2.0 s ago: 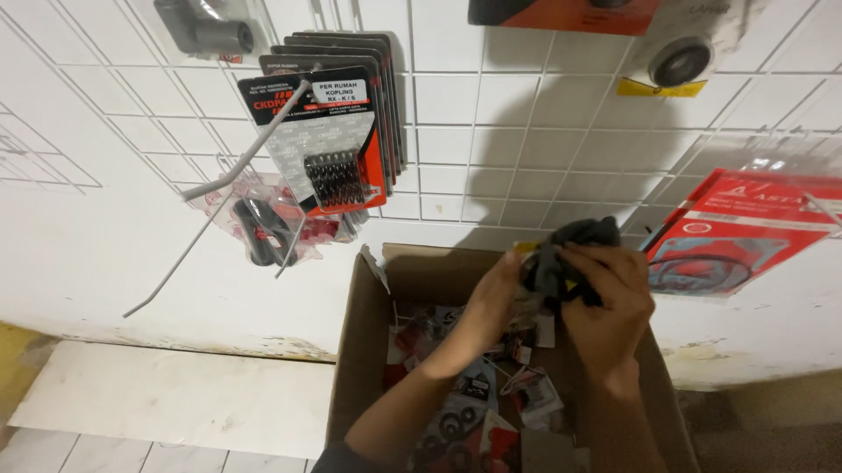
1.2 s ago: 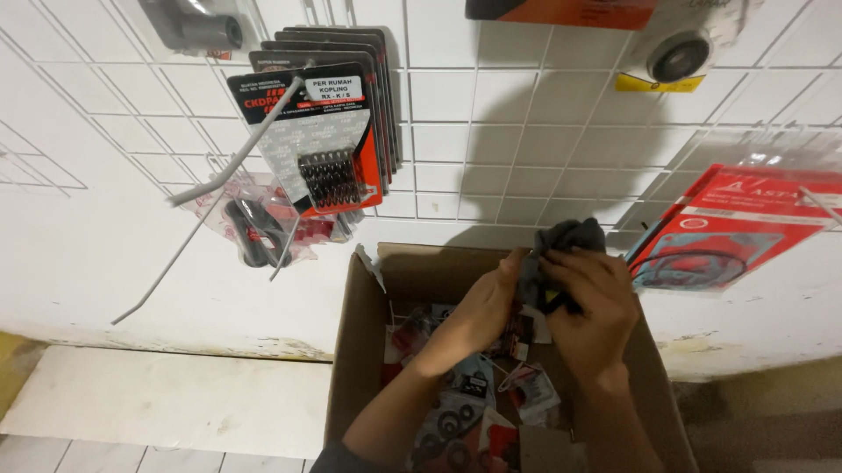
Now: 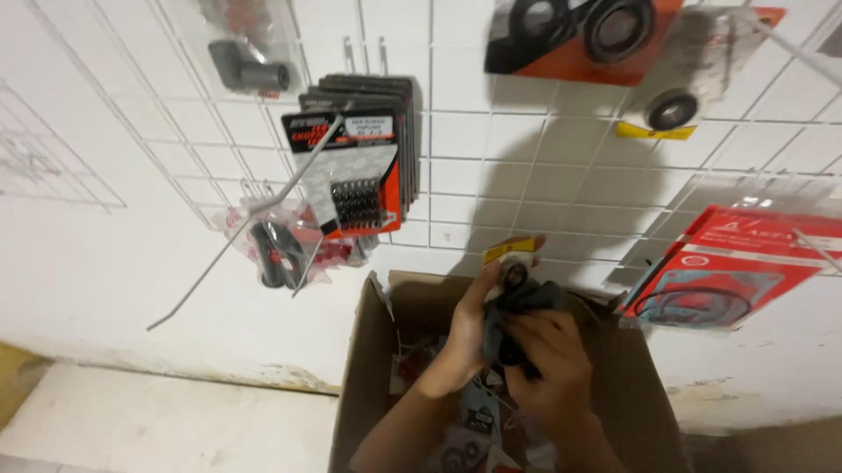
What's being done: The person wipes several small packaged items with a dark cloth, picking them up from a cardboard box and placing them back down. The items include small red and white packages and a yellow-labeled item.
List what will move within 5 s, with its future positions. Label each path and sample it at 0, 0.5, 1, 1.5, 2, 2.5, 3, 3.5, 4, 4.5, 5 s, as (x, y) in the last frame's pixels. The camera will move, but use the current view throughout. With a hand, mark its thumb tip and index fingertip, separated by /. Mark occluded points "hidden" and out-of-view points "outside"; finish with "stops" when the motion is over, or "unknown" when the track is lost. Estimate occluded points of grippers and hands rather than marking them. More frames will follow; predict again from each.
dark grey cloth: (516, 322) (534, 300) (587, 302) (575, 308) (578, 299) (568, 306) (535, 317) (564, 301) (566, 295) (612, 292) (591, 303)
yellow-labeled bearing package: (510, 273) (505, 277) (526, 273) (549, 300) (547, 296) (533, 287) (519, 282) (517, 265) (549, 274) (570, 291) (557, 292)
left hand: (493, 268)/(524, 255) (491, 265)/(511, 251) (516, 278)/(525, 267) (540, 306)/(559, 275) (543, 297)/(558, 278) (514, 274)/(524, 279) (502, 261)/(539, 259) (486, 267)/(520, 248) (525, 279)/(541, 247) (552, 311)/(571, 272) (556, 308)/(567, 271)
right hand: (511, 361)/(507, 328) (533, 348)/(522, 310) (590, 324)/(603, 297) (571, 325)/(574, 302) (569, 330)/(569, 297) (571, 329)/(569, 304) (535, 355)/(519, 323) (562, 332)/(559, 295) (559, 340)/(549, 305) (616, 314)/(623, 276) (591, 315)/(588, 288)

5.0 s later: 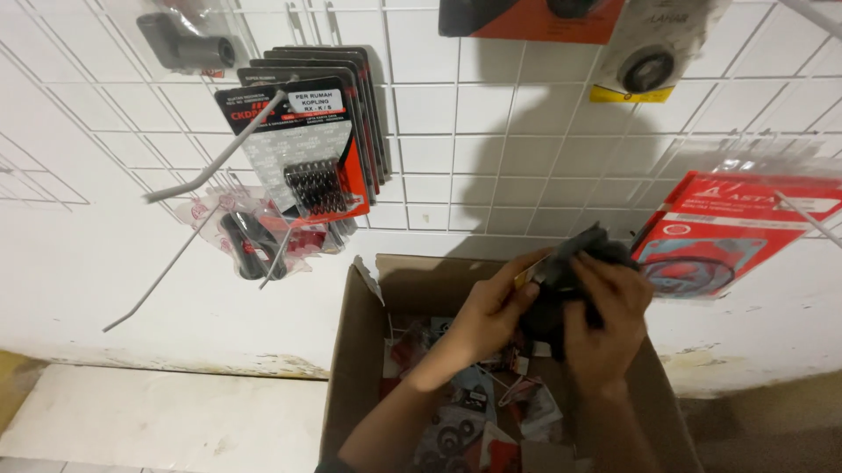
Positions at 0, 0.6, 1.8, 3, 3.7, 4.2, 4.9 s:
dark grey cloth: (572, 282) (595, 296) (508, 300) (478, 322) (496, 310) (490, 327) (503, 330)
yellow-labeled bearing package: (537, 272) (555, 272) (519, 258) (526, 275) (519, 260) (497, 266) (522, 273)
left hand: (536, 289)/(547, 251) (530, 273)/(504, 231) (497, 270)/(520, 249) (506, 282)/(530, 266) (501, 275)/(521, 255) (485, 262)/(506, 248) (505, 276)/(533, 263)
right hand: (573, 295)/(569, 267) (566, 279)/(585, 271) (509, 338)/(499, 300) (488, 365)/(464, 325) (505, 342)/(491, 307) (505, 356)/(479, 322) (509, 363)/(487, 327)

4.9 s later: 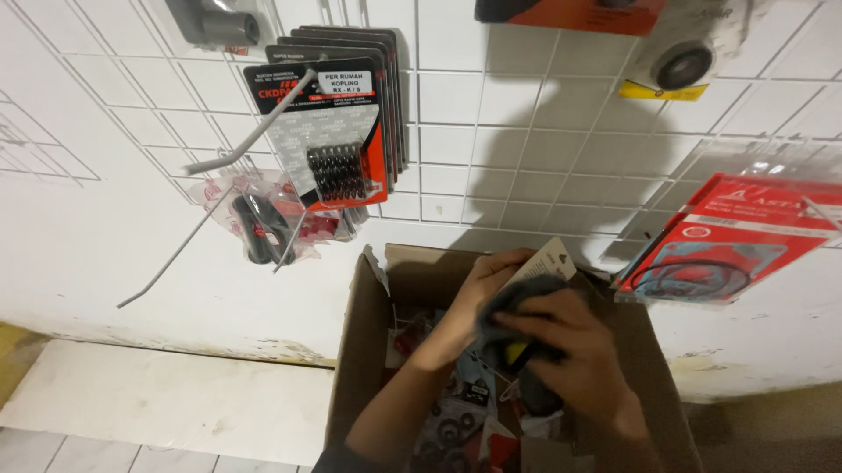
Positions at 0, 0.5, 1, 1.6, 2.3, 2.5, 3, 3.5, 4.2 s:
dark grey cloth: (518, 326) (512, 323) (547, 315) (524, 313) (562, 300) (508, 332) (541, 317) (570, 297) (541, 309)
yellow-labeled bearing package: (539, 269) (542, 269) (513, 311) (533, 279) (516, 306) (534, 275) (508, 283) (518, 296) (514, 298)
left hand: (522, 271)/(551, 259) (519, 279)/(546, 266) (519, 281)/(542, 270) (529, 278)/(551, 268) (518, 281)/(537, 266) (518, 273)/(539, 262) (502, 267)/(520, 254) (518, 278)/(543, 261) (524, 276)/(549, 264)
right hand: (523, 358)/(503, 322) (517, 358)/(500, 316) (557, 333)/(537, 289) (530, 339)/(514, 295) (559, 320)/(554, 273) (507, 366)/(485, 330) (545, 337)/(527, 295) (564, 307)/(573, 271) (542, 330)/(531, 290)

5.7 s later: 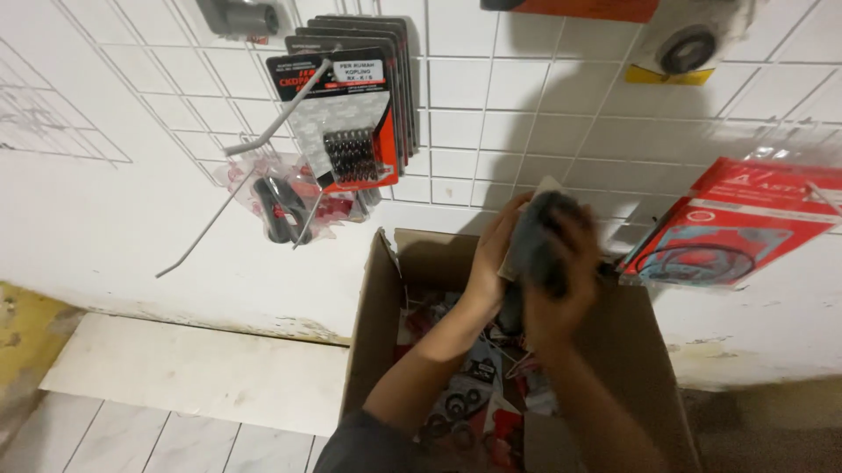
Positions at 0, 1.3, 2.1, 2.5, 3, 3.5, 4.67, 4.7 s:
dark grey cloth: (539, 247) (642, 243) (551, 237) (554, 233) (520, 264) (502, 277) (520, 266) (518, 266)
yellow-labeled bearing package: (526, 226) (538, 227) (528, 224) (531, 214) (535, 203) (508, 202) stops
left hand: (516, 210)/(540, 194) (537, 225)/(562, 202) (513, 214)/(549, 246) (522, 204)/(556, 209) (497, 206)/(538, 219) (478, 194)/(506, 225) (488, 201)/(522, 206) (488, 199)/(523, 207)
right hand: (522, 251)/(538, 237) (639, 249)/(656, 229) (563, 265)/(556, 203) (562, 277)/(555, 196) (514, 308)/(507, 246) (504, 325)/(488, 274) (524, 307)/(509, 252) (527, 308)/(510, 252)

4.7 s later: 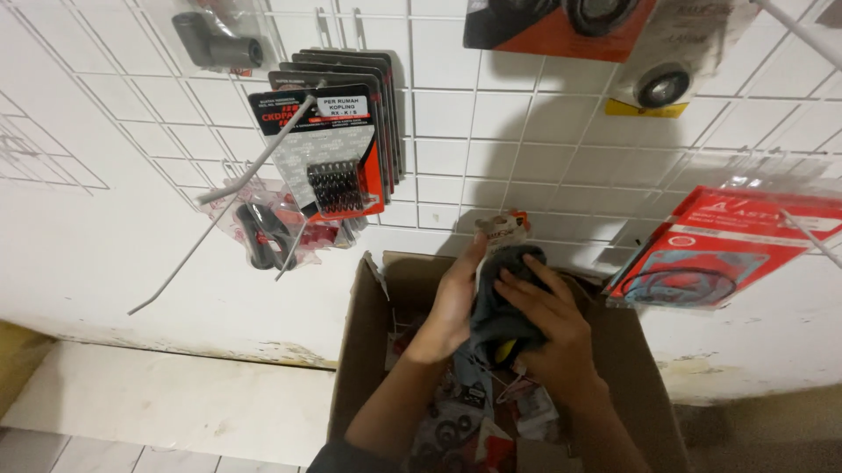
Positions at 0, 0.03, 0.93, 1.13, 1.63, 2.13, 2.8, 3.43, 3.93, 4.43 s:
dark grey cloth: (507, 305) (505, 304) (505, 318) (531, 298) (520, 299) (547, 285) (563, 282) (546, 282) (510, 313) (525, 335)
yellow-labeled bearing package: (500, 240) (498, 241) (496, 257) (497, 268) (516, 256) (505, 291) (519, 290) (510, 286) (480, 260) (493, 264)
left hand: (473, 241)/(506, 243) (472, 239)/(507, 244) (471, 246)/(495, 240) (479, 253)/(519, 242) (494, 253)/(503, 244) (494, 255)/(502, 255) (497, 244)/(511, 252) (518, 255)/(522, 248) (438, 243)/(479, 227) (484, 281)/(487, 226)
right hand: (513, 346)/(495, 292) (516, 347)/(497, 292) (513, 359)/(496, 309) (533, 329)/(524, 273) (514, 321)/(505, 282) (541, 293)/(539, 266) (556, 296)/(551, 266) (543, 293)/(531, 261) (506, 341)/(508, 303) (521, 349)/(511, 298)

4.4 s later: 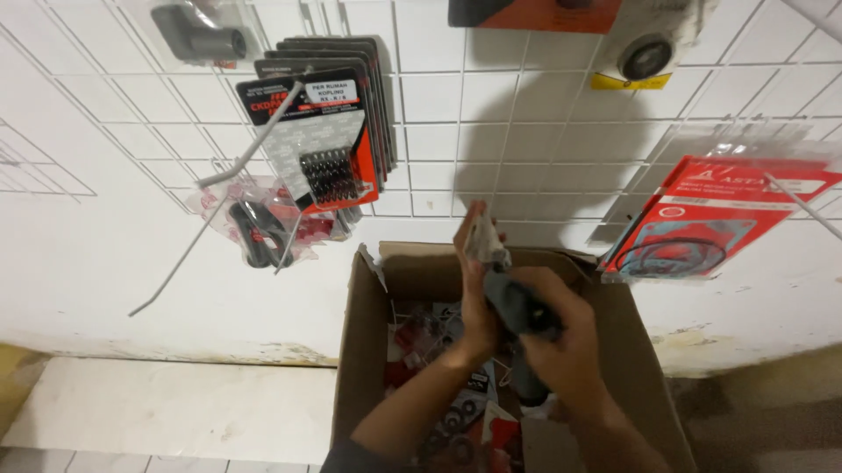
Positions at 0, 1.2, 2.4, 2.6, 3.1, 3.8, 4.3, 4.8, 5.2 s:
dark grey cloth: (521, 315) (536, 261) (537, 293) (548, 270) (535, 275) (535, 296) (560, 276) (543, 295) (568, 282)
yellow-labeled bearing package: (485, 247) (505, 265) (520, 245) (516, 258) (506, 290) (505, 267) (518, 299) (512, 278) (521, 280)
left hand: (478, 264)/(478, 209) (478, 221)/(513, 212) (489, 245)/(529, 229) (496, 260)/(527, 240) (493, 243)/(523, 231) (485, 222)/(513, 216) (505, 257)/(538, 245) (485, 243)/(508, 215) (501, 246)/(508, 225)
right hand: (518, 330)/(506, 280) (539, 275)/(524, 237) (550, 328)/(522, 284) (544, 303)/(524, 249) (543, 311)/(525, 255) (556, 312)/(513, 277) (562, 300)/(554, 251) (547, 323)/(528, 284) (592, 318)/(555, 271)

